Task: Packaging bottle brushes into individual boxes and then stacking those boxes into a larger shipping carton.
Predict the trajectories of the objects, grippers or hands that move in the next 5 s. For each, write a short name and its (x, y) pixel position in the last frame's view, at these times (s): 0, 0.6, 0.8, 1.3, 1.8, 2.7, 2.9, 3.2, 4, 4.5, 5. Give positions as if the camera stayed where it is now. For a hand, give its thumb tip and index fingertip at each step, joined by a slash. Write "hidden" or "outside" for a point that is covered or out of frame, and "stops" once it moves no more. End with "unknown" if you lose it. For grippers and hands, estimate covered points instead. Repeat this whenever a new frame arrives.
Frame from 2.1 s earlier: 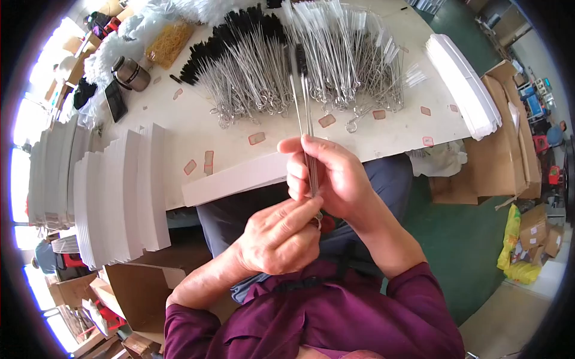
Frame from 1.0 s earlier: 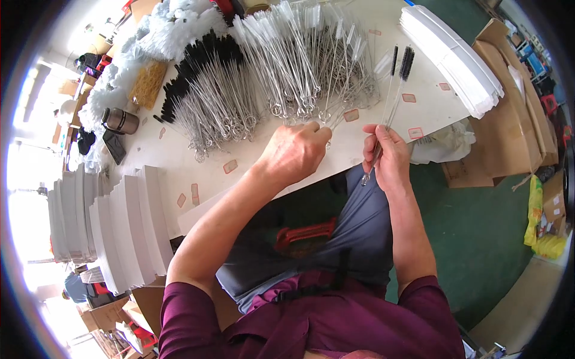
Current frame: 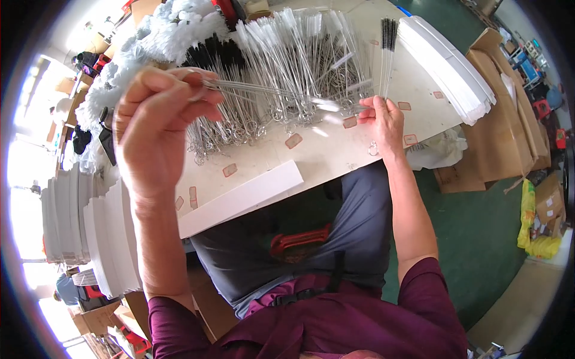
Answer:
set of black bottle brushes: (384, 83) (386, 73) (332, 85) (277, 170) (284, 186) (262, 206) (280, 191) (300, 173) (261, 243) (264, 239) (265, 229)
set of white bottle brushes: (268, 92) (200, 145) (236, 170) (266, 192) (271, 197) (265, 209) (287, 190) (310, 170) (262, 243) (265, 240) (268, 230)
long narrow white box: (241, 199) (241, 199) (241, 199) (241, 199) (241, 199) (241, 199) (241, 199) (243, 198) (146, 190) (146, 195) (172, 199)
left hand: (168, 90)/(176, 96) (55, 132)/(83, 99) (88, 131)/(118, 114) (188, 144)/(191, 149) (206, 159)/(207, 159) (265, 205)/(275, 209) (262, 209)/(250, 196) (234, 218)/(214, 194) (153, 196)/(165, 178) (155, 203)/(169, 180) (195, 209)/(211, 193)
right hand: (377, 95)/(364, 103) (383, 101)/(366, 94) (336, 116)/(317, 133) (297, 198)/(287, 215) (305, 215)/(296, 226) (290, 225)/(285, 223) (301, 213)/(294, 207) (318, 198)/(309, 194) (287, 255)/(282, 252) (292, 246)/(287, 248) (275, 235)/(267, 228)

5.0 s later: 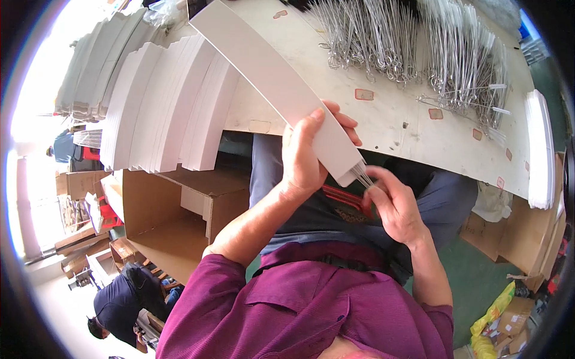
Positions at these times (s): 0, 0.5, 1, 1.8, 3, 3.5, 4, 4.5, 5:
set of black bottle brushes: (362, 176) (369, 187) (377, 201) (377, 189) (362, 177) hidden hidden hidden hidden
set of white bottle brushes: (362, 178) (368, 190) (376, 205) (378, 193) (361, 179) hidden hidden hidden hidden
long narrow white box: (279, 83) (309, 110) (293, 193) (305, 199) (302, 203) (303, 205) stops
left hand: (316, 111)/(335, 106) (345, 204)/(349, 181) (338, 210)/(354, 183) (343, 203)/(345, 174) (341, 203)/(345, 173) (339, 206)/(342, 175) (349, 207)/(351, 167) (345, 210)/(356, 176) (347, 205)/(353, 173)
right hand: (371, 188)/(363, 176) (393, 174)/(383, 164) (381, 198)/(386, 179) (395, 177)/(390, 169) (364, 185)/(364, 166) (354, 199)/(358, 175) (368, 198)/(359, 185) (363, 193)/(364, 178) (357, 194)/(359, 178)

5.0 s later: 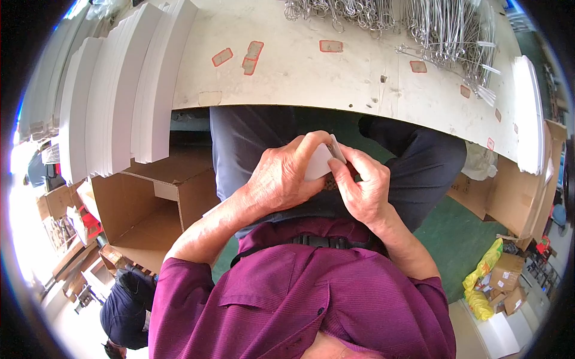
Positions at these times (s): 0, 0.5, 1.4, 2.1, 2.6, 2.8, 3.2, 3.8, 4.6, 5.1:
long narrow white box: (271, 182) (272, 182) (276, 184) (277, 184) (277, 181) (279, 180) (275, 178) (281, 179) (81, 99) hidden
left hand: (323, 174)/(326, 137) (323, 170)/(316, 132) (325, 177)/(323, 141) (326, 180)/(323, 144) (326, 175)/(319, 139) (322, 173)/(317, 137) (318, 170)/(317, 134) (308, 177)/(299, 142) (95, 98)/(96, 90) (110, 84)/(101, 67)
right hand: (333, 161)/(334, 143) (331, 156)/(329, 146) (339, 147)/(339, 153) (340, 148)/(339, 155) (335, 150)/(333, 151) (324, 161)/(325, 135) (314, 165)/(322, 130) (358, 134)/(360, 104) (375, 95)/(369, 90) (353, 95)/(350, 94)

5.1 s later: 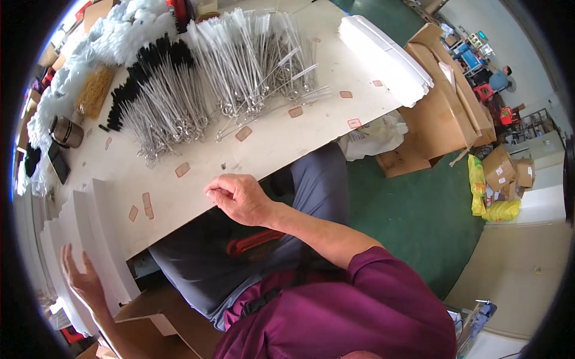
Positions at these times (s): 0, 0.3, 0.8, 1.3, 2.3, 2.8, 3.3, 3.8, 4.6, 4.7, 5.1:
left hand: (78, 256)/(66, 245) (135, 218)/(124, 206) (146, 209)/(137, 202) (143, 206)/(136, 202) (146, 201)/(138, 200) (149, 205)/(139, 203) (155, 220)/(140, 208) (158, 219)/(142, 208) (163, 213)/(146, 204) (163, 211)/(147, 204) (164, 195)/(154, 195)
right hand: (211, 192)/(211, 192) (211, 196)/(209, 192) (221, 176)/(222, 175) (229, 161)/(233, 159) (231, 157)/(238, 156) (236, 161)/(239, 161) (243, 183)/(244, 178) (246, 193)/(246, 187) (253, 198)/(256, 185) (255, 198)/(257, 183) (259, 184)/(264, 165)

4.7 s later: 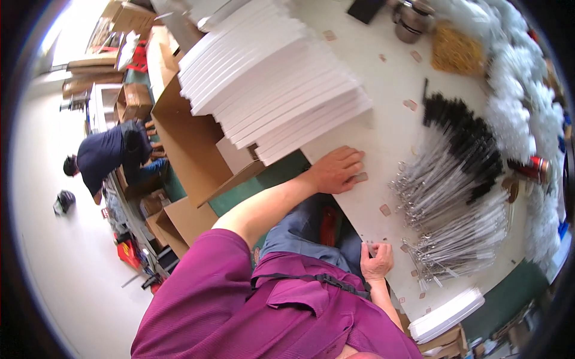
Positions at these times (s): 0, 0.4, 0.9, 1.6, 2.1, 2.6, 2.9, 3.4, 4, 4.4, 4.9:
left hand: (355, 179)/(361, 167) (369, 181)/(368, 170) (367, 180)/(365, 172) (254, 193)/(256, 192) (249, 192)/(247, 188) (236, 177)/(237, 172) (210, 135)/(205, 122) (204, 63)/(211, 70) (206, 66)/(207, 57) (206, 73)/(203, 56) (212, 70)/(212, 58)
right hand: (365, 244)/(375, 248) (374, 244)/(387, 249) (379, 238)/(388, 240) (381, 203)/(399, 192) (360, 193)/(376, 180) (371, 215)/(394, 209) (375, 215)/(392, 210) (365, 219)/(381, 213) (362, 221)/(383, 213) (364, 220)/(382, 217) (303, 116)/(313, 120)

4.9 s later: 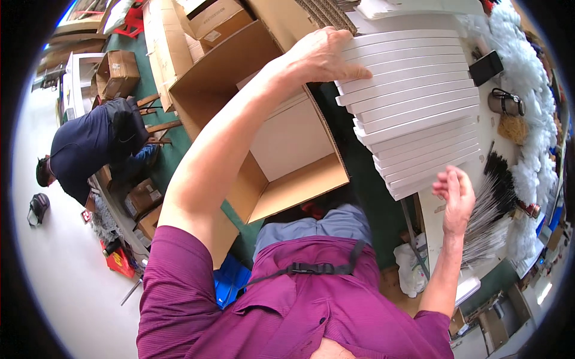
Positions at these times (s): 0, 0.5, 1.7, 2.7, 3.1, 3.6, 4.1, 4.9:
long narrow white box: (402, 36) (400, 36) (405, 33) hidden hidden (364, 47) (350, 56) (230, 95)
row of long white boxes: (411, 83) (408, 82) (413, 84) (402, 95) (399, 93) (381, 98) (372, 104) (241, 118)
left hand: (367, 76)/(346, 49) (379, 76)/(358, 49) (377, 75)/(360, 49) (382, 84)/(373, 46) (397, 80)/(399, 61) (355, 103)/(347, 80) (283, 155)/(290, 103) (228, 127)/(226, 122)
right hand: (453, 173)/(447, 170) (422, 116)/(419, 119) (419, 115)/(414, 124) (422, 110)/(420, 125) (427, 105)/(423, 120) (399, 127)/(400, 139) (358, 175)/(384, 167) (246, 134)/(258, 145)

